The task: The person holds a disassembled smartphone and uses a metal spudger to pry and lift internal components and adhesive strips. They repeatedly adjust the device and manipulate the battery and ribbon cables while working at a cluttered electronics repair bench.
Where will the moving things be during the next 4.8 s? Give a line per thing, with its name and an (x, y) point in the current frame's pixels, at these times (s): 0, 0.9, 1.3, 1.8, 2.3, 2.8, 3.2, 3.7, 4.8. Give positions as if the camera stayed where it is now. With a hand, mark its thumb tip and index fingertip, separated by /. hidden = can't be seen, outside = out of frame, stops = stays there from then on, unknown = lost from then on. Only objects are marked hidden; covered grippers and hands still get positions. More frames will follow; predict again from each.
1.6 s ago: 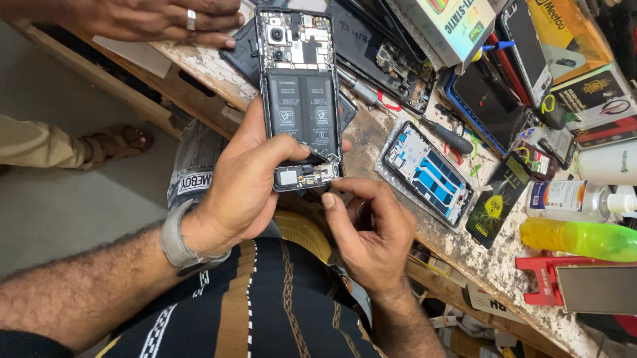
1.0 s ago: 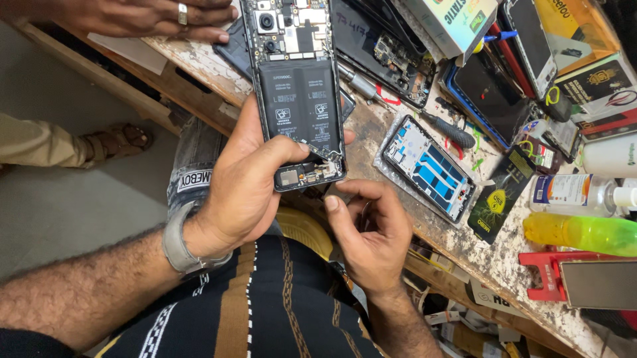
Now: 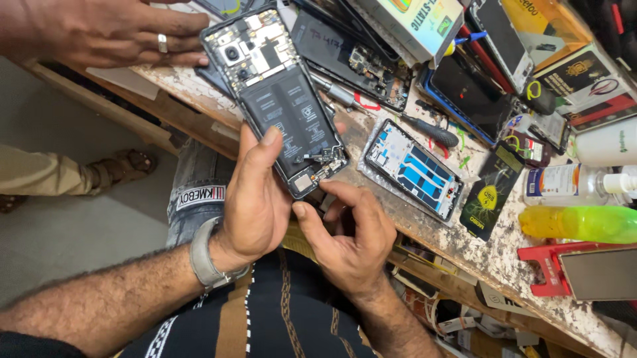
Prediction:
opened smartphone with exposed battery: (277, 97) (263, 98) (260, 96) (262, 98) (291, 130) (307, 228) stops
small phone speaker module: (303, 183) (304, 183) (312, 181) (310, 184) (368, 173) (350, 194) (330, 181) (328, 180) (330, 189)
thin flat metal spudger: hidden hidden hidden hidden hidden hidden hidden (376, 212) (356, 190)
left hand: (269, 131)/(294, 95) (230, 127)/(300, 90) (237, 144)/(295, 100) (242, 154)/(282, 98) (234, 196)/(296, 139) (311, 239)/(322, 195) (313, 230)/(320, 183) (313, 230)/(318, 184) (314, 235)/(315, 199)
right hand: (300, 205)/(327, 183) (296, 202)/(324, 178) (302, 199)/(327, 173) (303, 199)/(323, 179) (371, 189)/(389, 155) (371, 189)/(370, 164) (373, 198)/(386, 169) (378, 221)/(376, 204) (359, 198)/(370, 191)

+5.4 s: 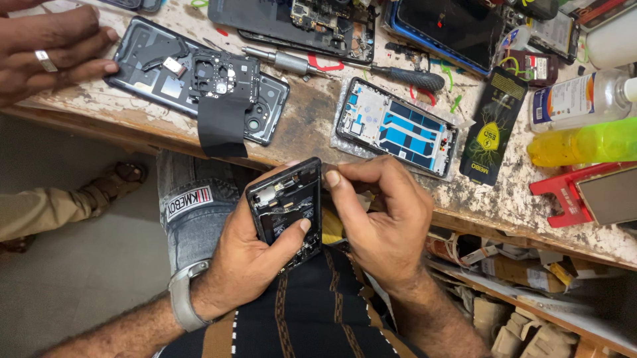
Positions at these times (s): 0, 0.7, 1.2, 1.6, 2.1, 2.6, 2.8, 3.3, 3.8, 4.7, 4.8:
opened smartphone with exposed battery: (289, 216) (290, 232) (292, 229) (292, 228) (293, 231) (295, 226) (290, 223) (291, 219) (291, 226) (298, 231) (298, 232)
small phone speaker module: (308, 175) (311, 188) (313, 181) (312, 175) (317, 182) (319, 178) (314, 172) (310, 167) hidden hidden hidden
thin flat metal spudger: (329, 173) (334, 180) (351, 170) (344, 178) (336, 188) (334, 188) (334, 188) (332, 188) (340, 188) (355, 187) (355, 189)
left hand: (305, 227)/(292, 172) (308, 239)/(320, 192) (306, 236)/(314, 185) (305, 233)/(304, 186) (307, 238)/(309, 186) (308, 233)/(309, 182) (304, 226)/(305, 175) (302, 223)/(300, 175) (307, 231)/(307, 180) (306, 238)/(315, 192) (308, 237)/(316, 193)
right hand: (336, 177)/(345, 175) (339, 178)/(349, 173) (355, 170)/(366, 158) (316, 198)/(327, 169) (322, 195)/(332, 174) (330, 179)/(339, 168) (329, 191)/(335, 170) (325, 201)/(327, 165) (330, 191)/(323, 171) (330, 203)/(332, 180) (332, 204)/(334, 182)

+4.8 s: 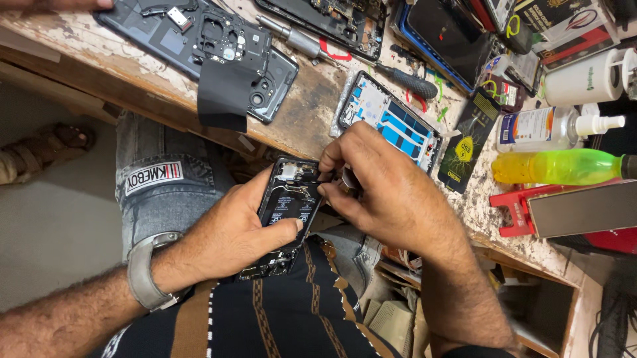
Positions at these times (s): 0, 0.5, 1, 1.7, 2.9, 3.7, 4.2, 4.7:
small phone speaker module: hidden (314, 165) (312, 165) (319, 178) (316, 173) (322, 175) (326, 178) (328, 179)
thin flat metal spudger: (349, 179) hidden hidden (334, 182) (359, 169) (366, 161) stops
right hand: (325, 191)/(331, 170) (324, 193)/(336, 155) (321, 199)/(330, 163) (325, 194)/(333, 172) (323, 183)/(334, 166) (329, 175)/(326, 169) (333, 178)/(333, 173) (335, 179)/(333, 173)

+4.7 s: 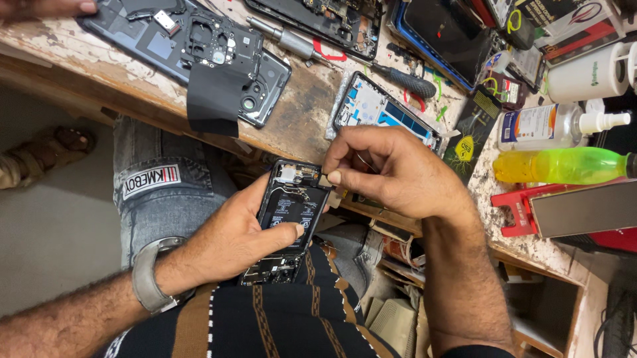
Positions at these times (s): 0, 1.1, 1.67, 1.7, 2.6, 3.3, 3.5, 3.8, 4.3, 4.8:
opened smartphone with exposed battery: (287, 222) (288, 222) (288, 222) (288, 222) (277, 213) (270, 209) (269, 211) (265, 215) (267, 216) (271, 218)
small phone speaker module: (325, 181) (331, 182) (335, 182) (335, 182) (325, 177) (386, 155) (312, 76) (266, 54) (257, 64) (261, 64)
thin flat metal spudger: (365, 163) (372, 165) (375, 162) (375, 162) hidden (447, 156) (395, 115) (326, 60) hidden hidden
left hand: (296, 231)/(313, 188) (297, 230)/(314, 187) (298, 230)/(314, 189) (297, 230)/(313, 189) (287, 221)/(301, 176) (280, 217)/(295, 168) (277, 218)/(295, 171) (275, 220)/(292, 170) (277, 223)/(293, 174) (284, 224)/(296, 182)
right hand: (333, 182)/(331, 175) (339, 183)/(340, 178) (344, 182)/(342, 177) (344, 182)/(343, 177) (334, 194)/(340, 175) (373, 162)/(385, 139) (326, 96)/(335, 66) (281, 59)/(295, 49) (274, 61)/(284, 53) (271, 51)/(277, 44)

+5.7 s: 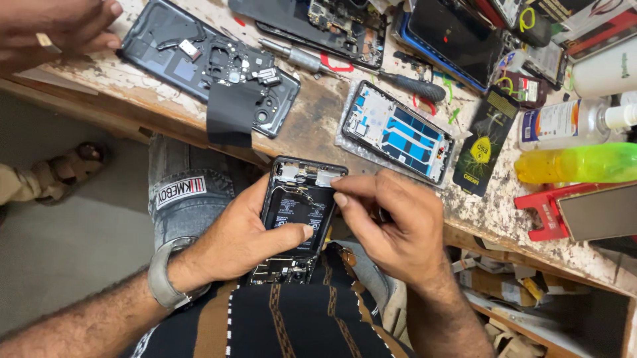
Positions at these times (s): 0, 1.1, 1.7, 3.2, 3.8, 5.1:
opened smartphone with exposed battery: (296, 222) (288, 232) (292, 231) (316, 228) (331, 179) (344, 178)
left hand: (305, 233)/(314, 186) (288, 227)/(318, 192) (291, 234)/(318, 193) (325, 237)/(335, 196) (345, 187)/(356, 148) (358, 185)/(366, 135)
right hand: (342, 197)/(340, 182) (343, 222)/(345, 200) (346, 233)/(348, 208) (360, 213)/(365, 194) (381, 210)/(388, 194) (402, 190)/(392, 143)

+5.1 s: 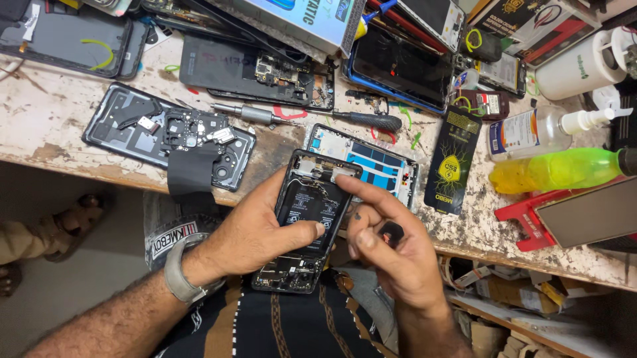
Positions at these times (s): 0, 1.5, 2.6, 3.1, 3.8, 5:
opened smartphone with exposed battery: (305, 223) (305, 226) (303, 242) (307, 248) (308, 251) (305, 267)
thin flat metal spudger: (390, 234) (390, 237) (401, 245) hidden hidden (411, 246)
left hand: (317, 229)/(323, 178) (316, 230)/(327, 180) (314, 254)/(327, 199) (315, 263)/(333, 204) (314, 265)/(333, 206) (316, 272)/(341, 223)
right hand: (356, 232)/(346, 184) (346, 224)/(350, 179) (355, 224)/(360, 209) (344, 241)/(344, 221) (336, 256)/(336, 239) (359, 227)/(366, 211)

